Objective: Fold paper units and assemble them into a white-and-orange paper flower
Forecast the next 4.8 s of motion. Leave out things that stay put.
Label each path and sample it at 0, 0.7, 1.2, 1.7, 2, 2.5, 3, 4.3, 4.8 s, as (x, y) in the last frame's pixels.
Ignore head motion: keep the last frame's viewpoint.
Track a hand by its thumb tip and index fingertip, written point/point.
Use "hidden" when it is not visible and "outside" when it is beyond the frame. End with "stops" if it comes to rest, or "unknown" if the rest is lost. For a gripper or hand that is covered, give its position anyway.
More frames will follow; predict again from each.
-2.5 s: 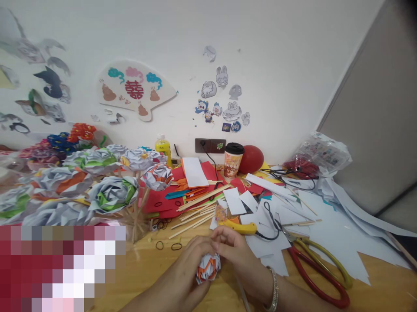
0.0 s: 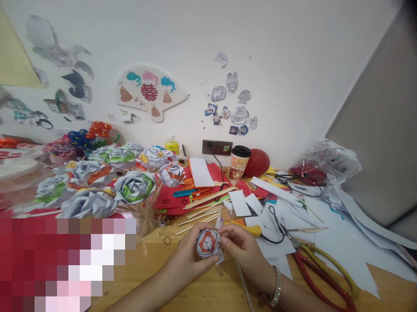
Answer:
white-and-orange paper flower: (208, 244) (206, 240) (208, 241) (206, 240) (207, 234) (201, 237) (188, 226) (204, 242) (201, 237)
yellow hot glue gun: (248, 230) (248, 230) (248, 230) (248, 230) (248, 230) (248, 230) (237, 245) (293, 271) (293, 271)
left hand: (216, 256)/(215, 232) (217, 250)/(209, 232) (220, 252)/(215, 228) (216, 255)/(212, 226) (216, 246)/(213, 219) (211, 241)/(213, 231) (198, 229)/(198, 229) (220, 244)/(220, 244) (213, 239)/(215, 239)
right hand: (220, 238)/(217, 235) (218, 244)/(216, 252) (221, 241)/(220, 247) (228, 224)/(228, 234) (220, 236)/(217, 228) (222, 227)/(217, 227) (230, 221)/(226, 221) (218, 224)/(217, 232) (215, 231)/(214, 239)

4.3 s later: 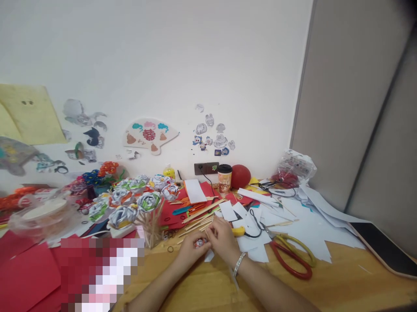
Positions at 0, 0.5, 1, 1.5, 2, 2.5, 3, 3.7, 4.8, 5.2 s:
white-and-orange paper flower: (200, 243) (197, 240) (198, 246) (192, 239) (197, 238) (196, 231) (198, 230) (190, 235) stops
short wooden stick: (214, 245) (214, 245) (214, 245) (214, 245) (214, 245) (214, 245) (214, 245) (214, 245) (214, 245) (202, 246)
left hand: (211, 242)/(212, 243) (206, 240)/(209, 241) (210, 244)/(208, 249) (205, 234)/(203, 239) (201, 228)/(203, 232) (202, 234)/(200, 221) (200, 238)/(198, 216) (198, 233)/(198, 228) (197, 232)/(197, 232) (198, 235)/(199, 235)
right hand: (209, 228)/(209, 234) (207, 232)/(207, 239) (217, 222)/(216, 229) (211, 229)/(212, 226) (205, 235)/(206, 238) (207, 229)/(201, 231) (204, 239)/(201, 230) (206, 234)/(202, 231) (209, 244)/(211, 247) (204, 249)/(205, 251)

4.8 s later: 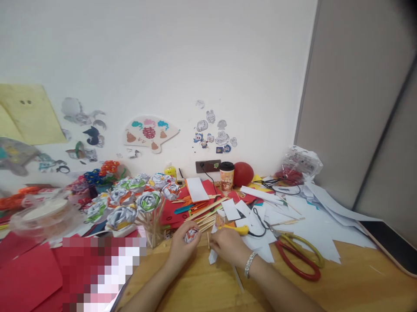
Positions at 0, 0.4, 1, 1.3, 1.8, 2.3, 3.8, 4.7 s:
white-and-orange paper flower: (190, 236) (192, 238) (194, 239) (195, 240) (199, 234) (203, 234) (207, 246) (206, 248)
short wooden stick: (208, 240) (204, 246) hidden hidden hidden (210, 225) hidden hidden
left hand: (199, 232)/(199, 232) (200, 234)/(201, 234) (202, 236)/(203, 236) (202, 237)/(203, 237) (203, 238)/(203, 222) (201, 241)/(208, 226) (208, 236)/(205, 237) (205, 237)/(206, 241)
right hand: (212, 244)/(214, 246) (206, 248)/(208, 250) (207, 247)/(205, 248) (207, 247)/(206, 248) (215, 241)/(208, 237) (217, 228)/(208, 226) (210, 234)/(210, 238) (208, 236)/(206, 238)

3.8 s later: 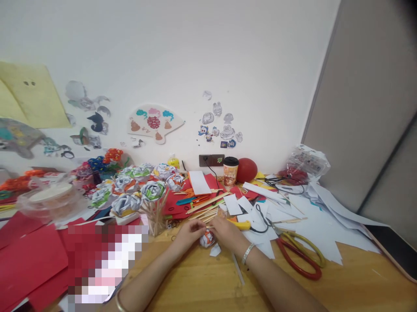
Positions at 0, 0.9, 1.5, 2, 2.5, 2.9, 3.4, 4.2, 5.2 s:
white-and-orange paper flower: (207, 238) (206, 239) (206, 241) (205, 239) (203, 227) (204, 226) (204, 227) (205, 228) (204, 231)
left hand: (209, 229)/(206, 230) (206, 229)/(207, 233) (206, 237)/(209, 235) (201, 235)/(205, 236) (196, 222)/(201, 220) (198, 222)/(203, 220) (199, 223)/(203, 225) (196, 224)/(200, 226) (196, 225)/(202, 228)
right hand: (211, 227)/(211, 230) (209, 228)/(207, 230) (210, 227)/(208, 232) (217, 221)/(214, 225) (206, 225)/(200, 217) (204, 228)/(201, 216) (205, 231)/(202, 215) (205, 233)/(202, 216) (204, 237)/(199, 219)

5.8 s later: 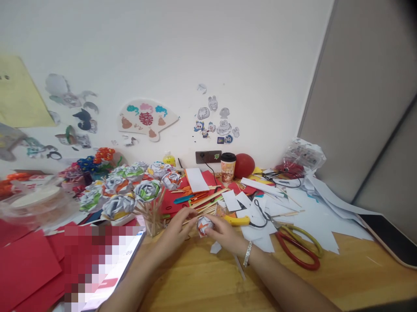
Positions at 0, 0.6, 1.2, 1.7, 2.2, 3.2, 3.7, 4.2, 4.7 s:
left hand: (199, 222)/(200, 217) (207, 227)/(205, 213) (213, 238)/(211, 218) (213, 238)/(210, 218) (212, 240)/(211, 223) stops
right hand: (205, 229)/(200, 215) (209, 218)/(208, 220) (212, 217)/(211, 222) (213, 216)/(213, 221) (211, 219)/(212, 222) stops

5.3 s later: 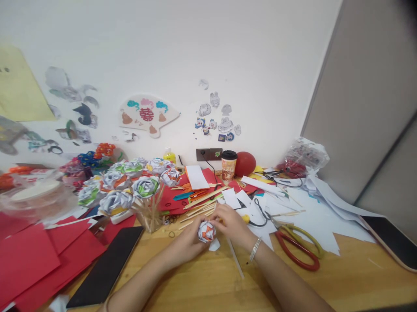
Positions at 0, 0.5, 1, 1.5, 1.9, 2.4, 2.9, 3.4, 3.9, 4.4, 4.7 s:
white-and-orange paper flower: (207, 231) (206, 231) (200, 224) (199, 225) (201, 228) stops
left hand: (209, 241)/(213, 222) (210, 239)/(210, 222) (206, 230)/(200, 213) (211, 235)/(202, 216) (212, 238)/(208, 217) stops

